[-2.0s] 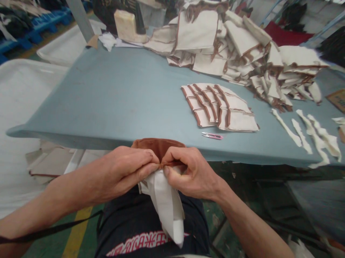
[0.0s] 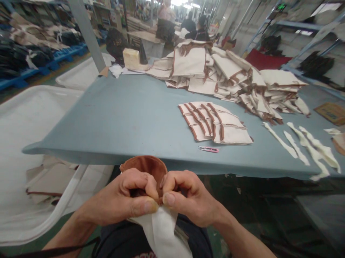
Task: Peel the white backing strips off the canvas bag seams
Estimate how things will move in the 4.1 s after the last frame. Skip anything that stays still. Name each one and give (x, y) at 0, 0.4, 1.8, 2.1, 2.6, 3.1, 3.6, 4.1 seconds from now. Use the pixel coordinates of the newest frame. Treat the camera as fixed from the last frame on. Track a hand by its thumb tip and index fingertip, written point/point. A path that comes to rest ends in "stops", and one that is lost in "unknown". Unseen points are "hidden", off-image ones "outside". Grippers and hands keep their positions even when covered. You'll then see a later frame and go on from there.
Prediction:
cream canvas bag with brown trim: (189, 122) (189, 122) (189, 122) (189, 122) (189, 122) (188, 115) (152, 114) (127, 130)
stack of canvas bags: (219, 123) (219, 123) (219, 123) (219, 123) (219, 123) (217, 117) (185, 115) (164, 118)
left hand: (157, 204)/(144, 212) (150, 212)/(134, 217) unknown
right hand: (160, 202)/(173, 203) (167, 195)/(168, 200) (164, 157)/(164, 165) (165, 155)/(165, 165) (196, 135)/(197, 134) (188, 129)/(190, 124) (154, 125)/(154, 127) (139, 140)/(141, 131)

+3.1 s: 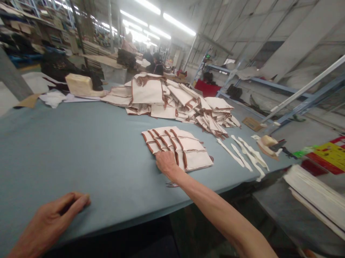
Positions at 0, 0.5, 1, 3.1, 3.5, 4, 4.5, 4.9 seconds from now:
cream canvas bag with brown trim: (153, 148) (103, 160) (52, 205) outside outside outside outside outside
stack of canvas bags: (181, 148) (144, 162) (100, 187) (138, 156) stops
left hand: (88, 199)/(86, 207) (80, 184)/(85, 188) (48, 200)/(53, 216) outside outside outside outside outside
right hand: (155, 164)/(156, 157) (107, 175)/(108, 175) (75, 214)/(79, 197) outside/(152, 257) outside outside outside outside

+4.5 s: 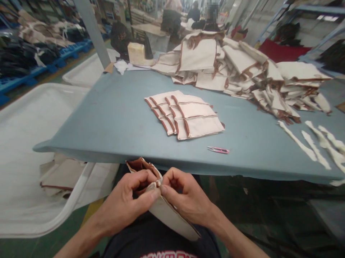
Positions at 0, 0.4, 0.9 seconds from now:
cream canvas bag with brown trim: (164, 204) (160, 202) (152, 199)
left hand: (158, 190)/(157, 199) (156, 186)/(157, 198) (150, 190)/(149, 203)
right hand: (154, 186)/(166, 191) (157, 188)/(165, 195) (157, 192)/(152, 193)

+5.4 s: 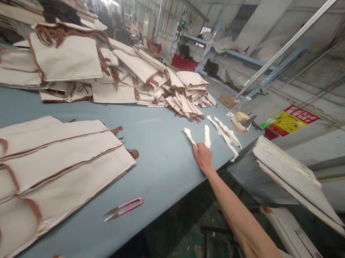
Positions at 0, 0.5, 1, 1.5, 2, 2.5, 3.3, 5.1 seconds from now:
layered bundle of white strips: (190, 138) (150, 152) (149, 160) (148, 171) (148, 175) stops
white tape strip: hidden hidden hidden hidden hidden hidden (156, 199) (151, 110)
right hand: (193, 149)/(196, 145) (154, 167)/(157, 163) unknown

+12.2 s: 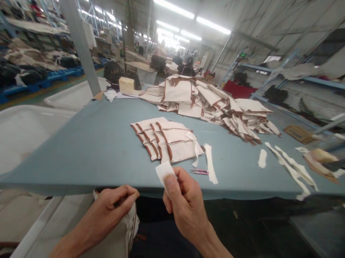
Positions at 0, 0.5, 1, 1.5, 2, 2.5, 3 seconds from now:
cream canvas bag with brown trim: (116, 231) (123, 240) (131, 241) (130, 241) (127, 241) (125, 243) (112, 248)
white tape strip: (166, 175) (158, 190) (160, 201) (150, 187) (148, 183) (145, 183) (148, 194)
left hand: (138, 194)/(135, 208) (154, 195)/(149, 206) (156, 195)/(145, 213) (151, 184)/(146, 199) (147, 181)/(148, 194) (146, 181)/(149, 185) (120, 197)/(117, 219)
right hand: (166, 173)/(164, 189) (158, 189)/(158, 207) (158, 197)/(165, 214) (155, 194)/(157, 184) (152, 185)/(147, 180) (148, 184)/(146, 186) (149, 183)/(150, 192)

